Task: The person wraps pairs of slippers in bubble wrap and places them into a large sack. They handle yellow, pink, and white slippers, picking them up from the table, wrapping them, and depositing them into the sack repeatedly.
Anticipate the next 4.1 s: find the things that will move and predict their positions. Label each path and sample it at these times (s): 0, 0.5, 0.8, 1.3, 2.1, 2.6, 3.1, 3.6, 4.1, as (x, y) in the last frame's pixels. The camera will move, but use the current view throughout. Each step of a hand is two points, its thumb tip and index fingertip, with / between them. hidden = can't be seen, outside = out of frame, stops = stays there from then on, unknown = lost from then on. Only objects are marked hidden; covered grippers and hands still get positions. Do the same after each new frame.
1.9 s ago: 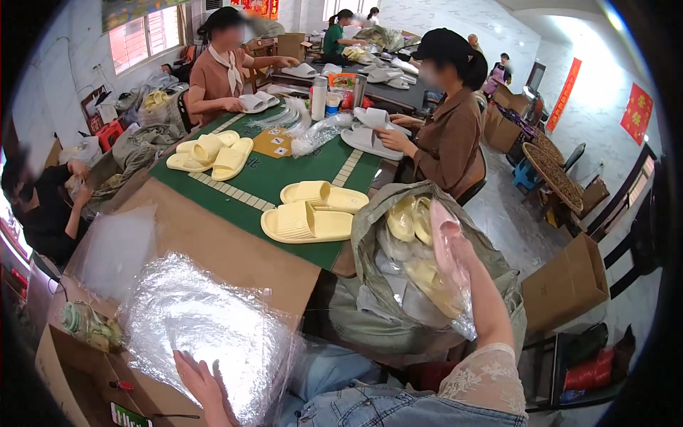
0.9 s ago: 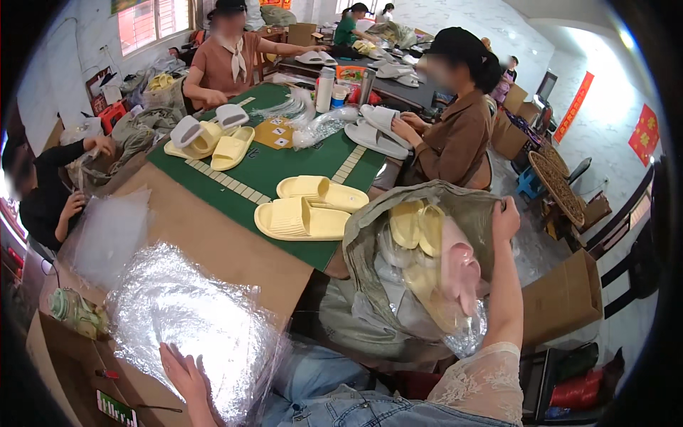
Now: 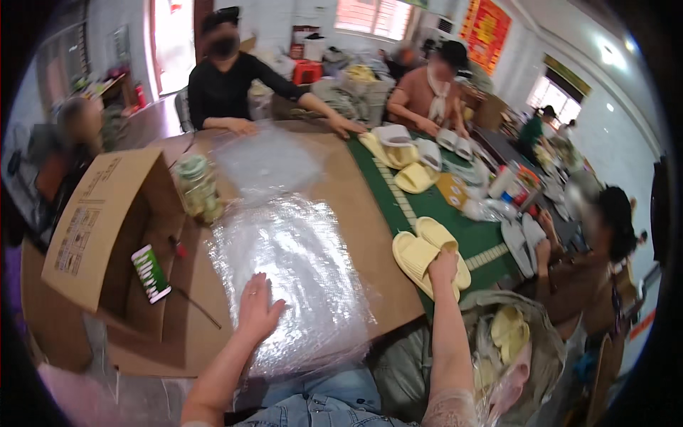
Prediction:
pair of yellow slippers: (431, 256) (408, 265) (406, 274) (398, 333) (370, 351) (363, 356) (368, 355) (379, 331) (334, 308)
clear plastic bag: (290, 278) (290, 278) (290, 278) (290, 278) (290, 278) (291, 273) (291, 274) (308, 209) (283, 276)
left hand: (281, 302)/(265, 275) (309, 334)/(303, 301) (311, 329)/(307, 303) (317, 326)/(312, 296) (307, 315)/(312, 304) (315, 319)/(314, 301) (312, 318)/(313, 308) (255, 287)/(271, 274) (299, 353)/(315, 354)
right hand: (438, 258)/(443, 253) (412, 260)/(417, 262) (418, 273)/(420, 279) (405, 333)/(409, 315) (376, 359)/(378, 343) (375, 358)/(379, 353) (384, 357)/(387, 352) (385, 336)/(393, 319) (335, 306)/(341, 301)

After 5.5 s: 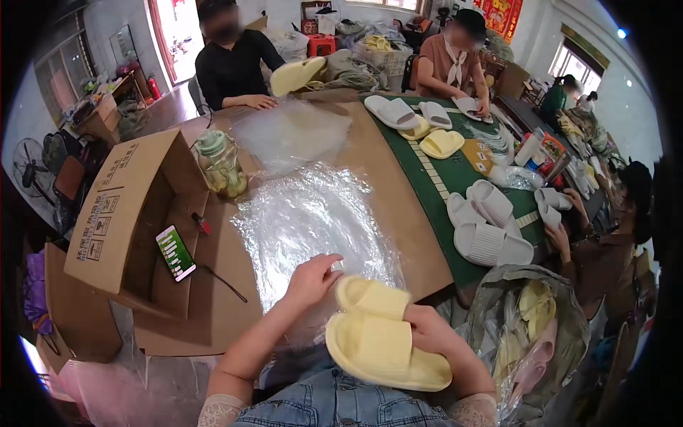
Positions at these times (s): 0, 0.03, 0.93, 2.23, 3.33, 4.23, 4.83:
pair of yellow slippers: (382, 334) (384, 331) (334, 245) (328, 246) (529, 333) (537, 332) (537, 332)
pair of gray-white slippers: (492, 226) (492, 226) (492, 226) (492, 226) (492, 226) (482, 219) (409, 238)
clear plastic bag: (318, 243) (318, 243) (321, 248) (320, 252) (518, 348) (533, 346) (533, 346)
left hand: (340, 274)/(341, 259) (342, 275)/(342, 260) (371, 321)/(378, 304) (304, 267)/(283, 241) (295, 265)/(281, 242) (308, 272)/(288, 248) (327, 289)/(322, 267)
right hand: (392, 334)/(389, 317) (395, 332)/(394, 317) (329, 246)/(340, 241) (329, 244)/(338, 244) (533, 332)/(544, 333) (490, 229)/(497, 219) (410, 231)/(419, 233)

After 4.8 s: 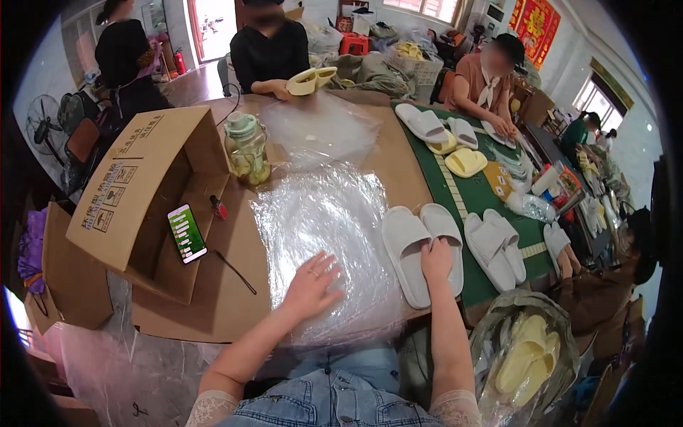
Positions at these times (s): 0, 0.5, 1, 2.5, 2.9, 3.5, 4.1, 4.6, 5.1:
large gray-green woven sack: (514, 361) (514, 361) (514, 361) (514, 361) (514, 361) (514, 361) (515, 378) (535, 379) (524, 373)
pair of gray-white slippers: (423, 251) (444, 250) (393, 322) (349, 260) (343, 253) (497, 317) (522, 381) hidden hidden
clear plastic bag: (326, 251) (326, 251) (326, 242) (337, 261) (331, 258) (472, 319) (513, 397) hidden hidden
left hand: (337, 291)/(335, 269) (339, 288)/(340, 272) (342, 284)/(352, 268) (313, 266)/(306, 240) (307, 262)/(302, 236) (330, 276)/(328, 248) (469, 367)/(469, 345) (490, 372)/(495, 356) (470, 365)/(475, 347)
right hand: (424, 245)/(432, 247) (451, 252)/(451, 244) (394, 329)/(402, 322) (376, 277)/(383, 276) (341, 250)/(351, 251) (496, 325)/(502, 324) (518, 389)/(525, 385) (447, 358)/(451, 348) (516, 346)/(513, 348)

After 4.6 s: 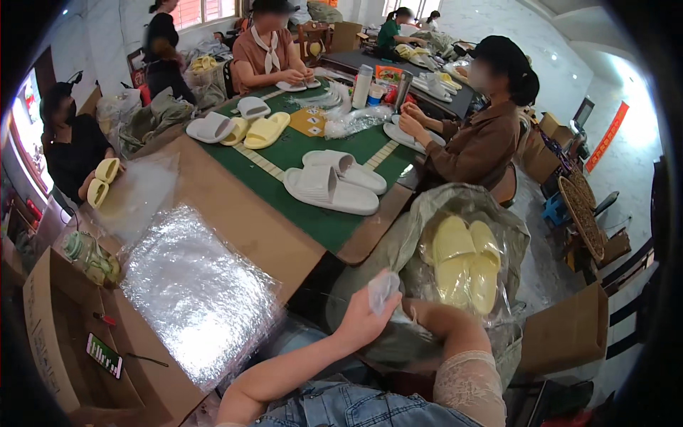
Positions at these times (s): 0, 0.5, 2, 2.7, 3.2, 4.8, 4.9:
large gray-green woven sack: (438, 280) (419, 281) (396, 287) stops
pair of gray-white slippers: (334, 183) (334, 183) (278, 221) (280, 328) (271, 332) (254, 336) (253, 336)
left hand: (398, 296)/(393, 277) (375, 302)/(371, 281) (225, 323)/(206, 294) (219, 317)/(219, 307) (203, 306)/(206, 299) (225, 302)/(223, 299) (234, 307)/(232, 301)
right hand: (375, 300)/(372, 289) (409, 253)/(411, 256) (291, 217)/(294, 211) (309, 328)/(296, 312) (289, 329)/(286, 313) (259, 341)/(268, 331) (258, 338)/(267, 329)

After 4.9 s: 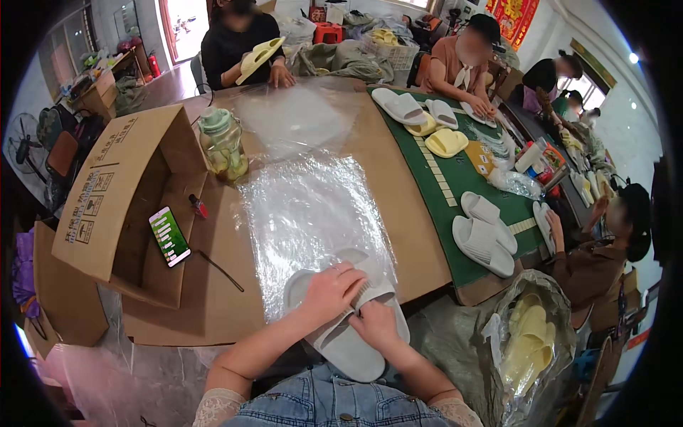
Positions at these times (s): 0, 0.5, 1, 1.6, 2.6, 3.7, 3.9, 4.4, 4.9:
pair of gray-white slippers: (347, 313) (330, 262) (333, 245) (334, 247) (329, 242) (522, 367) (519, 362) (508, 354) (508, 354)
clear plastic bag: (317, 240) (323, 251) (326, 243) (324, 242) (325, 245) (527, 374) (526, 369) (506, 357) (506, 357)
left hand: (361, 283)/(363, 277) (380, 318)/(388, 309) (334, 273)/(335, 255) (299, 251)/(295, 228) (282, 241)/(275, 220) (279, 240)/(273, 219) (278, 240)/(272, 219) (282, 244)/(275, 222) (289, 250)/(276, 227)
right hand: (348, 317)/(359, 313) (336, 271)/(348, 270) (341, 281)/(345, 258) (328, 244)/(347, 249) (323, 242)/(333, 241) (499, 364)/(504, 352) (489, 352)/(488, 340) (513, 325)/(513, 327) (488, 240)/(489, 237)

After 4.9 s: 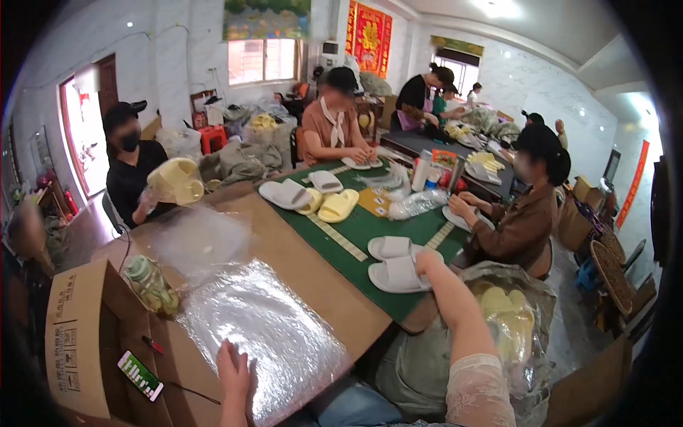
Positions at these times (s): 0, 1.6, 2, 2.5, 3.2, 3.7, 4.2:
pair of gray-white slippers: (403, 265) (358, 306) (356, 307) (370, 308) (370, 352) stops
left hand: (243, 358)/(224, 342) (257, 355)/(240, 343) (292, 393)/(277, 368) (290, 385)/(280, 369) (296, 374)/(289, 362) (294, 370)/(288, 361) (264, 359)/(270, 355)
right hand: (415, 267)/(416, 264) (356, 309)/(364, 308) (357, 307)/(364, 309) (381, 313)/(381, 305) (385, 354)/(384, 344) stops

